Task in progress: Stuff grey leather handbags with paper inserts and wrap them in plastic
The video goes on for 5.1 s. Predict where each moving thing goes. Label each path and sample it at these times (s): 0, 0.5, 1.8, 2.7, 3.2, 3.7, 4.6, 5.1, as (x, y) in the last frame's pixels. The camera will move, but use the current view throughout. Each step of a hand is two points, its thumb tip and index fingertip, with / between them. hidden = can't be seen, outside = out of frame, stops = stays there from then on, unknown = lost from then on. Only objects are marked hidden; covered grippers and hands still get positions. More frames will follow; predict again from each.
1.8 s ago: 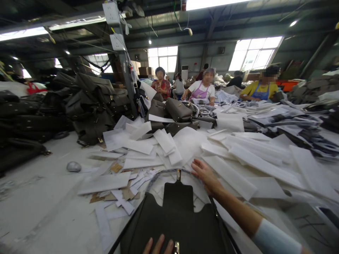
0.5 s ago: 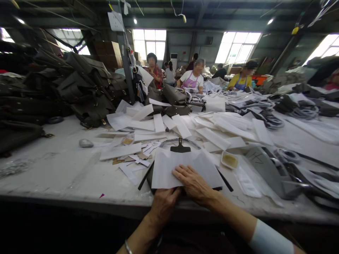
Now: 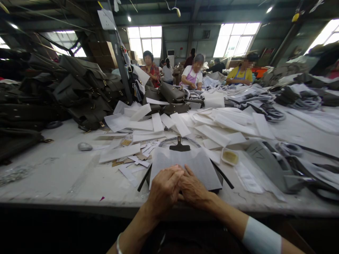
thin white foam sheet: (183, 169) (181, 171) (182, 179) (183, 177) (183, 179) (183, 181) (182, 176) (183, 176)
left hand: (179, 180)/(184, 174) (181, 173)/(183, 163) (177, 158)/(175, 162) (169, 154)/(171, 156) (176, 157)/(176, 159) (176, 160)/(179, 159) (187, 187)/(189, 178) (188, 191)/(189, 180)
right hand: (172, 197)/(168, 174) (179, 158)/(179, 158) (184, 157)/(189, 163) (191, 152)/(185, 156) (182, 163)/(189, 164) (180, 170)/(186, 163) (180, 168)/(181, 158) (183, 167)/(181, 156)

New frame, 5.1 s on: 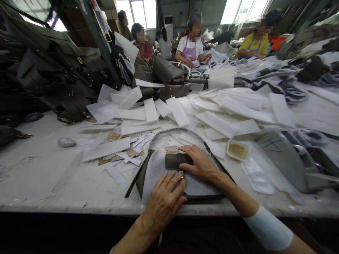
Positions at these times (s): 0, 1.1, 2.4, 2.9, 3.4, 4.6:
long translucent wrapping strip: hidden hidden hidden hidden (259, 170) outside
left hand: (185, 196)/(187, 183) (177, 192)/(184, 187) (179, 191)/(188, 182) (175, 193)/(191, 188) (179, 195)/(190, 186) (188, 187)/(192, 180)
right hand: (180, 166)/(177, 153) (181, 174)/(179, 173) (221, 165)/(215, 156) (231, 165)/(230, 165) (282, 182)/(278, 181) outside

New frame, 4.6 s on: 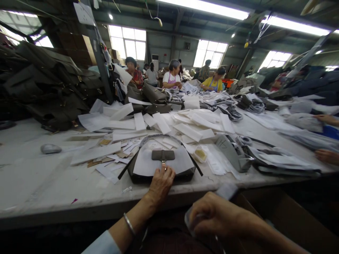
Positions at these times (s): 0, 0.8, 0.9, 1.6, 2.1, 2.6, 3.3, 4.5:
grey leather handbag: (163, 165) (162, 162) (162, 163) (154, 156) (152, 152) (156, 162) stops
thin white foam sheet: (163, 164) (162, 161) (161, 161) (153, 152) (150, 148) (156, 159) stops
thick white foam strip: hidden hidden hidden (178, 121) (178, 121) (178, 121) (175, 116) (163, 155)
long translucent wrapping strip: (212, 201) (197, 166) (198, 168) (196, 148) (187, 142) hidden hidden hidden
left hand: (169, 174)/(172, 170) (174, 169)/(175, 165) (174, 169)/(174, 166) (158, 161)/(163, 155) (154, 159)/(158, 152) (164, 171)/(169, 165) (163, 173)/(168, 166) (156, 154)/(156, 153)
right hand: (197, 233)/(193, 231) (179, 148)/(178, 148) (175, 148)/(175, 146) (193, 156)/(192, 158) (181, 136)/(180, 137) (185, 137)/(185, 129) (187, 125)/(186, 124) (160, 176)/(156, 166)

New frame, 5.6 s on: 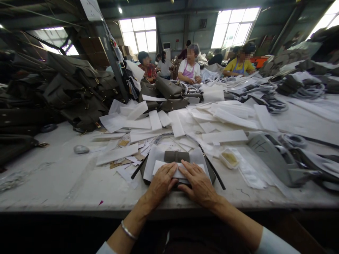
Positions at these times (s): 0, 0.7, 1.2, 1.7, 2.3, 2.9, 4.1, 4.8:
thick white foam strip: (177, 170) (171, 170) (167, 175) (175, 174) (176, 171) (177, 174) (179, 166) (181, 166)
left hand: (175, 178)/(178, 166) (153, 177)/(164, 164) (150, 178)/(163, 165) (170, 180)/(176, 170) (168, 184)/(177, 175) (175, 180)/(181, 173) (175, 178)/(182, 170) (174, 178)/(185, 169)
right hand: (181, 184)/(178, 166) (182, 181)/(177, 169) (179, 182)/(172, 173) (180, 188)/(173, 171) (181, 185)/(174, 171) (185, 188)/(178, 170) (220, 142)/(217, 138) (230, 169)/(224, 160)

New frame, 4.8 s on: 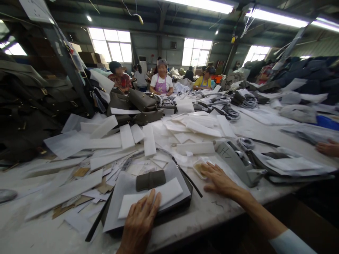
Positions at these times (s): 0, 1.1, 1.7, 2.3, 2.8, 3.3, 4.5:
grey leather handbag: (150, 199) (141, 182) (145, 198) (140, 199) (138, 203) (138, 205) (144, 202)
thin white foam sheet: (147, 193) (124, 179) (142, 192) (134, 192) (131, 194) (130, 195) (142, 197)
thick white foam strip: (151, 198) hidden (146, 198) (136, 198) (131, 201) (131, 202) (147, 201)
long translucent wrapping strip: (193, 164) hidden (168, 200) (154, 195) (137, 202) (141, 201) (155, 180)
left hand: (146, 210)/(160, 195) (130, 196)/(130, 179) (138, 216)/(152, 195) (127, 218)/(139, 198) (121, 219)/(131, 202) (122, 220)/(132, 200) (153, 210)/(157, 197)
right hand: (204, 182)/(199, 172) (183, 203)/(182, 204) (163, 162)/(162, 163) (175, 152)/(176, 153) (162, 170)/(155, 166) (166, 170)/(164, 176) (157, 174)/(153, 177)

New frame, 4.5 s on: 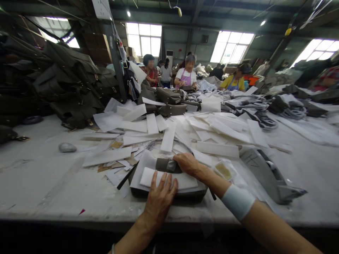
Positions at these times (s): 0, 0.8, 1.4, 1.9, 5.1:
long translucent wrapping strip: (175, 166) (187, 160) (187, 165) (190, 180) (189, 176)
left hand: (174, 188)/(177, 179) (174, 189)/(182, 179) (173, 190)/(182, 179) (174, 190)/(186, 179) (181, 179)/(186, 182)
right hand: (178, 161)/(174, 163) (190, 158)/(188, 161) (191, 171)/(186, 173) (191, 189)/(187, 193) (176, 199)/(174, 199)

